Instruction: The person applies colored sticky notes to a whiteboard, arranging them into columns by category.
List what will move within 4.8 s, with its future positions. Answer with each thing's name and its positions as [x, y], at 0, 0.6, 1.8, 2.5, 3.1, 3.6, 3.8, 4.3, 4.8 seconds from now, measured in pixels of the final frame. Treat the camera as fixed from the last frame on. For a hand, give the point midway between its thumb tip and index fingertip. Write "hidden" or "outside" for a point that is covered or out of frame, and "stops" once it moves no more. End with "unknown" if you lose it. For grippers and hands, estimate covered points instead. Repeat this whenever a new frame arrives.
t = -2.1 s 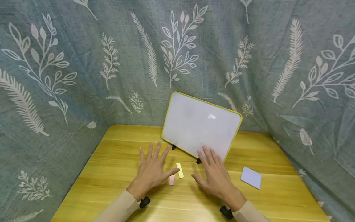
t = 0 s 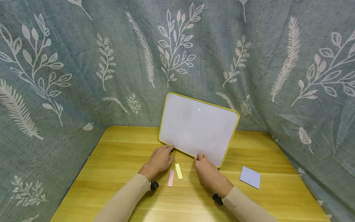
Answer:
yellow-framed whiteboard: [199, 129] [196, 128] [192, 127] stops
left hand: [178, 150] [179, 152] [181, 165] [175, 173] stops
right hand: [201, 163] [203, 159] [205, 160] [197, 164] [179, 168] [174, 172] [173, 173] [174, 173] [174, 170]

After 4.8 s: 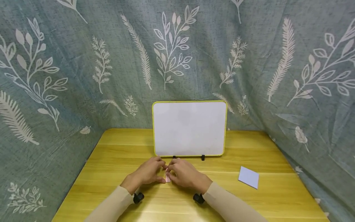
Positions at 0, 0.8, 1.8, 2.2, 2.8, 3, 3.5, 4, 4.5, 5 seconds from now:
pink sticky note strip: hidden [169, 169] [170, 165] [170, 162] [172, 149] [172, 144] [170, 133] [169, 123] [168, 116] [168, 114]
left hand: [171, 173] [172, 170] [174, 174] [174, 176] [174, 176] [174, 176] [175, 170] [170, 137] [163, 110] [167, 104]
right hand: [172, 172] [173, 163] [175, 157] [176, 155] [178, 145] [178, 142] [176, 135] [176, 126] [173, 120] [172, 117]

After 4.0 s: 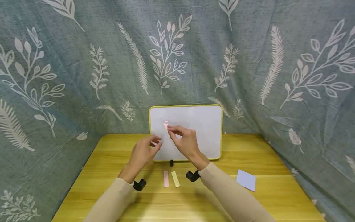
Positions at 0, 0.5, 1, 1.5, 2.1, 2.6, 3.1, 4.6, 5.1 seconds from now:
pink sticky note strip: [166, 126] [164, 120] stops
left hand: [167, 140] [160, 114] [163, 108] [166, 110] [168, 109] [169, 108] [168, 111] [162, 141] [164, 154]
right hand: [172, 130] [169, 124] [169, 121] [168, 121] [168, 122] [168, 123] [169, 128] [172, 155] [171, 166]

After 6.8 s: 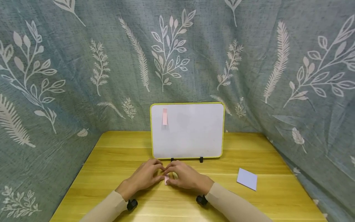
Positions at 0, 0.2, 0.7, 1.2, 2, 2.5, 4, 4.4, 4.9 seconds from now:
pink sticky note strip: hidden hidden hidden hidden hidden [168, 170] [169, 165] [170, 163] [172, 156]
right hand: [170, 175] [170, 176] [170, 178] [170, 177] [170, 172] [172, 165] [176, 157] [178, 156] [179, 153]

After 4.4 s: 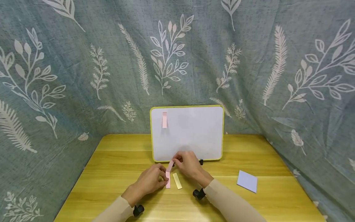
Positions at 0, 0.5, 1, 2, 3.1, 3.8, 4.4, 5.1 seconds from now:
pink sticky note strip: [170, 166] [172, 159] [173, 152] [171, 145] [168, 138] [166, 136] stops
left hand: [171, 180] [171, 180] [172, 180] [172, 162] [163, 128] [163, 121] [165, 120] [166, 118]
right hand: [177, 158] [179, 155] [180, 150] [178, 148] [174, 144] [171, 140] stops

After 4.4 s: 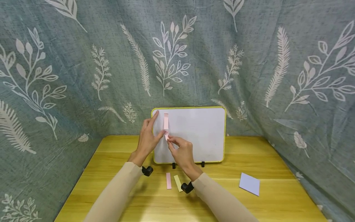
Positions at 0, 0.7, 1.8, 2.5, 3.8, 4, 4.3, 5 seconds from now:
left hand: [166, 121] [168, 119] [166, 123] [165, 135] [168, 163] [169, 172] [170, 177] [173, 179]
right hand: [173, 140] [172, 141] [171, 142] [172, 151] [171, 179] [171, 180] [171, 181] [170, 177]

